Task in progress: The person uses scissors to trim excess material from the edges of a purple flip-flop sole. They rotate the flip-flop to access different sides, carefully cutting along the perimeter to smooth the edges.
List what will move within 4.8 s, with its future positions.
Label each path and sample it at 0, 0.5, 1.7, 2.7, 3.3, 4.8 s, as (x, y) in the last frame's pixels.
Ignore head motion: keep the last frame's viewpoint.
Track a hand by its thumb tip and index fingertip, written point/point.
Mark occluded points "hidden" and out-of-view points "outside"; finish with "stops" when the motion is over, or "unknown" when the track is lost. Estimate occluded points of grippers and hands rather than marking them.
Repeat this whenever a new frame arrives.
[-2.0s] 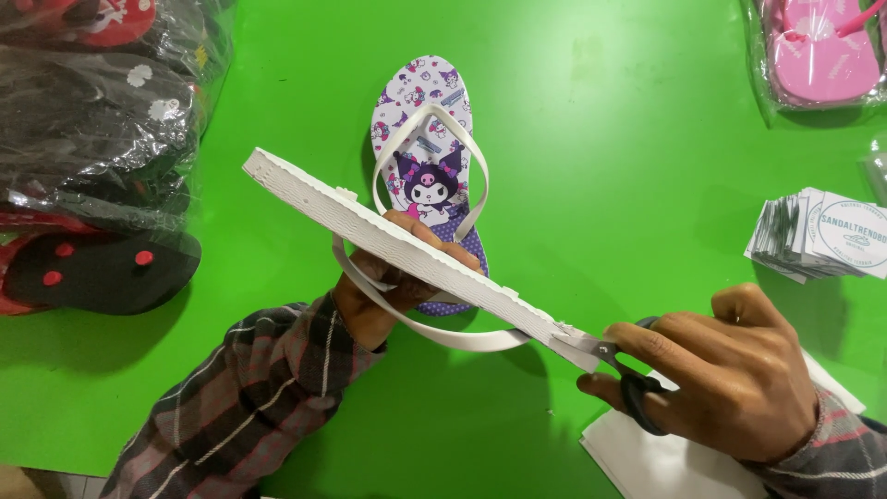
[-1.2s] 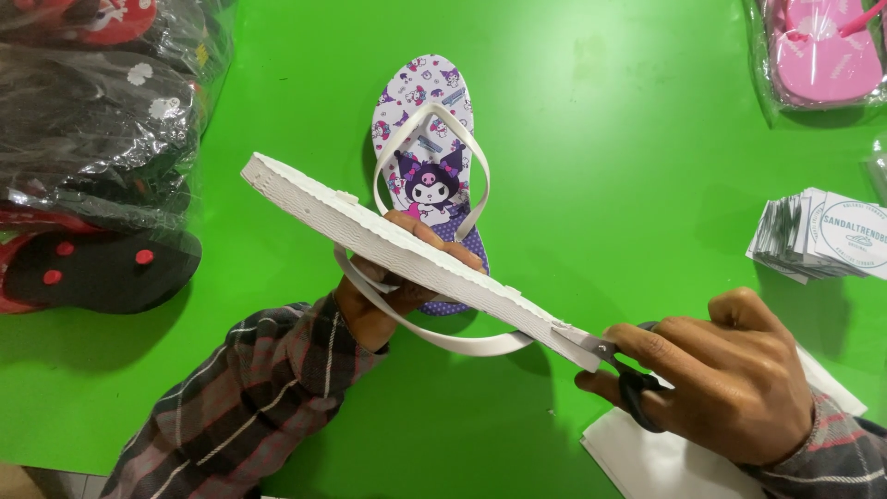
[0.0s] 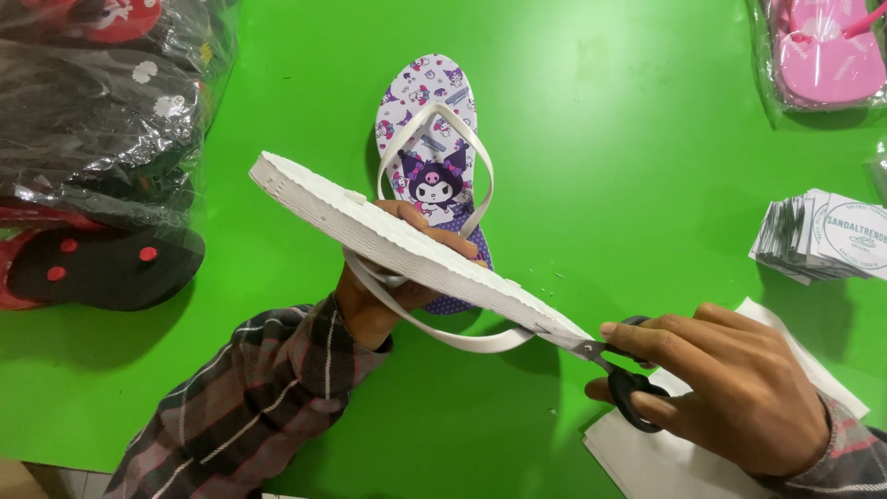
purple and white cartoon flip-flop: (419, 255) (407, 237) (433, 251) (429, 254) (416, 238) (418, 244)
black-handled scissors: (599, 353) (597, 314) (615, 315) (601, 323) (630, 307) (610, 316)
left hand: (438, 290)/(421, 232) (416, 258)/(403, 207) (330, 231)/(306, 171) (331, 235)/(305, 180) (259, 188)/(280, 173) (298, 201)/(284, 175)
right hand: (598, 394)/(609, 335) (624, 356)/(615, 290) (626, 349)/(636, 287) (626, 349)/(623, 305) (634, 356)/(651, 288) (626, 344)/(630, 298)

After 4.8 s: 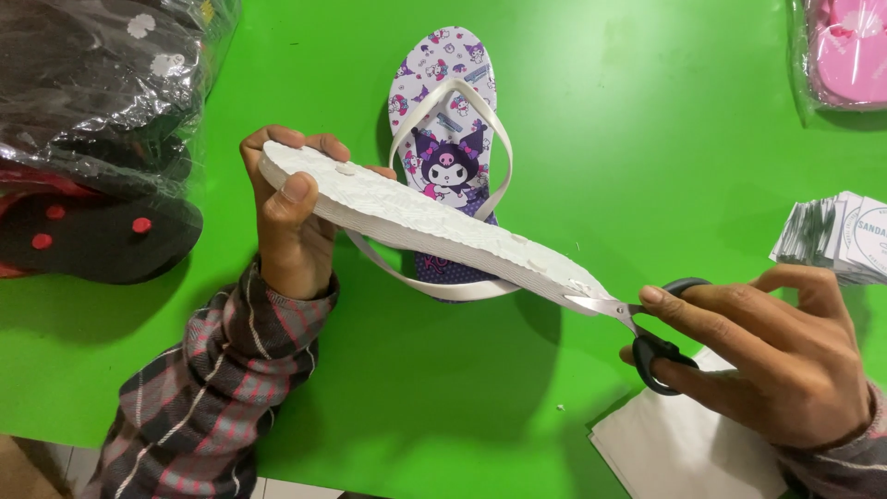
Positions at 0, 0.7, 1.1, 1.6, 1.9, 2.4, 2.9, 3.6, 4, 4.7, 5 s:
black-handled scissors: (628, 313) (624, 312) (618, 312) (618, 312) (613, 312) (612, 313) (611, 312) (607, 312) (604, 313) stops
left hand: (308, 176)/(293, 148) (319, 177)/(301, 146) (323, 175)/(298, 148) (323, 178)/(302, 147) (324, 178)/(303, 148) (326, 178)/(304, 147) (325, 179)/(303, 147) (326, 190)/(299, 145) stops
right hand: (642, 343)/(652, 296) (654, 342)/(651, 296) (634, 342)/(639, 298) (635, 338)/(637, 298) (633, 340)/(633, 297) (629, 336)/(630, 297) (632, 340)/(630, 296) (624, 337)/(625, 296) (618, 341)/(620, 298) (618, 341)/(619, 296) (625, 344)/(618, 296)

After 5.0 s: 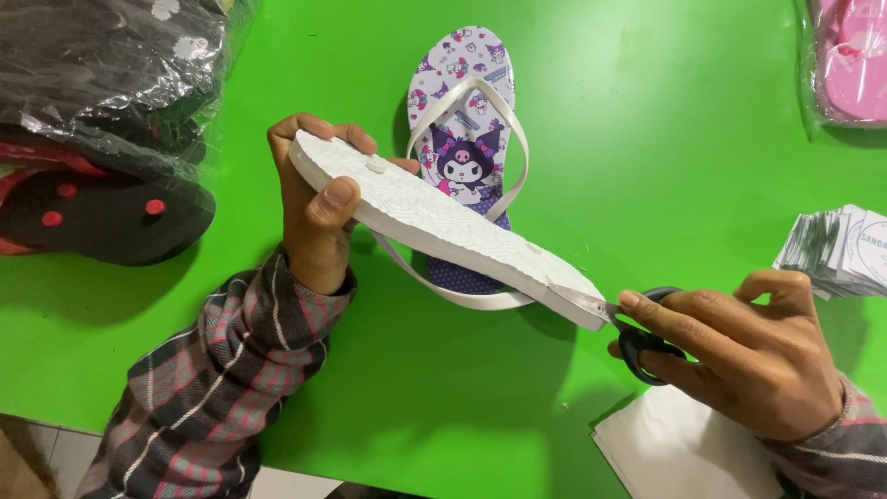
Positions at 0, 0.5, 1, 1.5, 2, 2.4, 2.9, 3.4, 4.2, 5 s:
black-handled scissors: (610, 312) (607, 311) (606, 309) (603, 310) (601, 309) (600, 308) (596, 307) (595, 306) (590, 303) (595, 296)
right hand: (635, 344)/(631, 296) (622, 332)/(622, 294) (618, 333)/(621, 292) (628, 337)/(618, 294) (613, 326)/(614, 290) (620, 333)/(615, 290) (618, 336)/(613, 290) (612, 332)/(611, 290) stops

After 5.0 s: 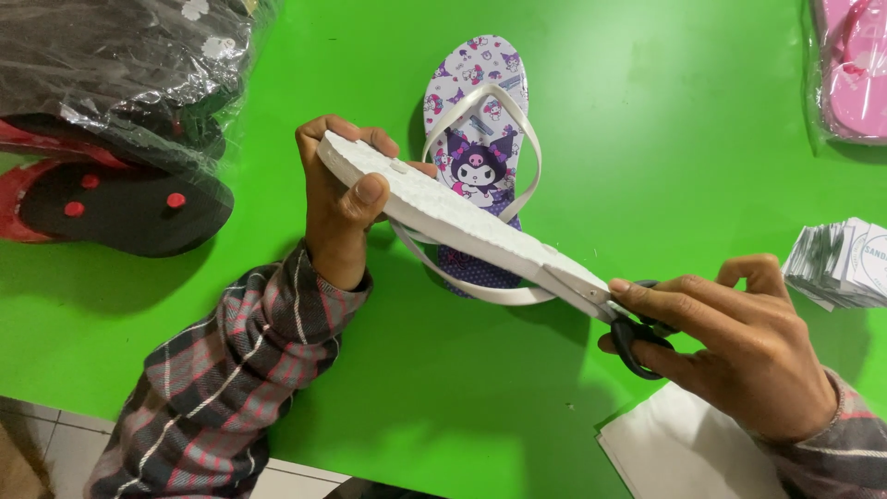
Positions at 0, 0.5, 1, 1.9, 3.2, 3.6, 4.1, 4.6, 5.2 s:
purple and white cartoon flip-flop: (464, 226) (476, 199) (486, 202) (509, 208) (493, 238) (539, 226) (515, 219) (517, 220) (528, 225)
black-handled scissors: (604, 299) (690, 268) (664, 252) (638, 359) (631, 352) (758, 302) (723, 291) (702, 286) (710, 275)
left hand: (379, 180)/(354, 140) (348, 141)/(340, 158) (390, 165)/(365, 120) (584, 320)/(584, 312) (446, 180)/(475, 174) (463, 223)/(421, 125) (405, 187)/(393, 148) (413, 212)/(405, 155) (432, 224)/(419, 172)
right hand: (621, 334)/(617, 289) (678, 314)/(694, 240) (660, 307)/(675, 228) (676, 382)/(636, 363) (599, 354)/(618, 300) (666, 308)/(710, 265) (676, 329)/(705, 258) (671, 308)/(713, 265) (682, 300)/(718, 251)

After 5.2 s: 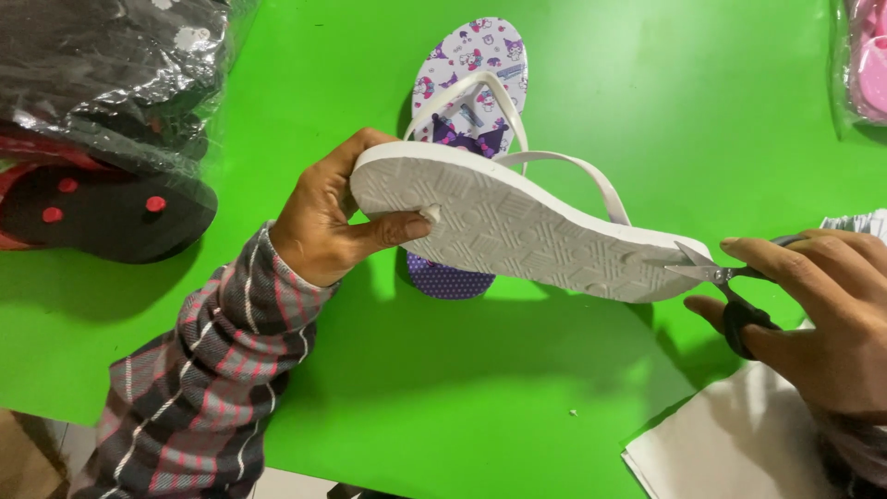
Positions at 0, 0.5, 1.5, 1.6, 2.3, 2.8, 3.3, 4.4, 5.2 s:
purple and white cartoon flip-flop: (527, 229) (503, 232) stops
black-handled scissors: (725, 276) (721, 299) (733, 288) (748, 288) (715, 293) stops
left hand: (424, 228)/(409, 172) (396, 220)/(395, 174) (393, 220)/(385, 170) (393, 222)/(385, 169) (386, 223)/(374, 169) stops
right hand: (694, 302)/(734, 250) (705, 317)/(744, 270) (758, 270)/(747, 247) (779, 285)/(757, 247) (707, 313)/(732, 264) (745, 288)/(735, 263) (699, 314)/(738, 259) (699, 297)/(733, 261) (702, 308)/(735, 261)

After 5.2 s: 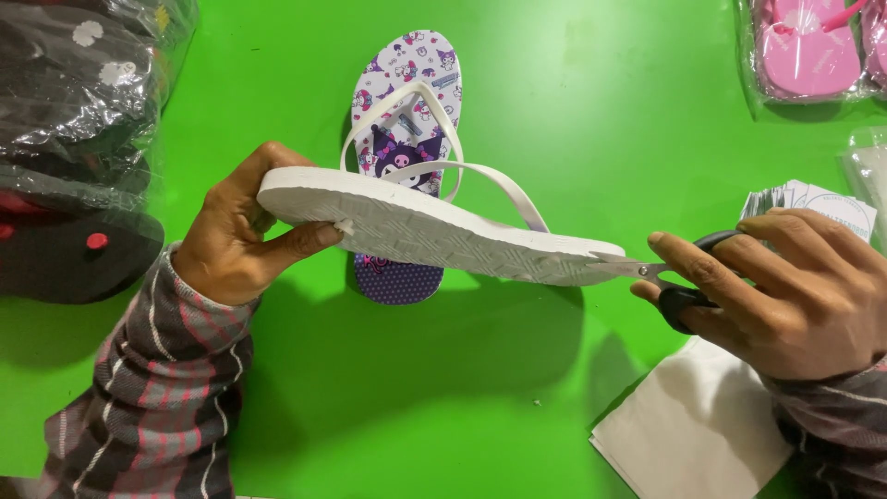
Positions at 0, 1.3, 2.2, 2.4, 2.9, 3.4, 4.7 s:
purple and white cartoon flip-flop: (441, 233) (438, 205) (498, 228) (502, 230) (504, 228) (495, 267) (486, 291)
black-handled scissors: (653, 272) (699, 249) (709, 278) (713, 267) (706, 250) (705, 275) (567, 325)
left hand: (336, 235)/(316, 189) (320, 198)/(298, 161) (364, 263)/(351, 149) (372, 252)/(355, 162) (353, 241)/(362, 177) (398, 267)/(380, 237) (397, 289)/(396, 246)
right hand: (639, 289)/(661, 242) (660, 292)/(701, 217) (684, 262)/(717, 242) (684, 271)/(719, 232) (663, 270)/(707, 214) (690, 329)/(715, 230) (601, 372)/(608, 299)

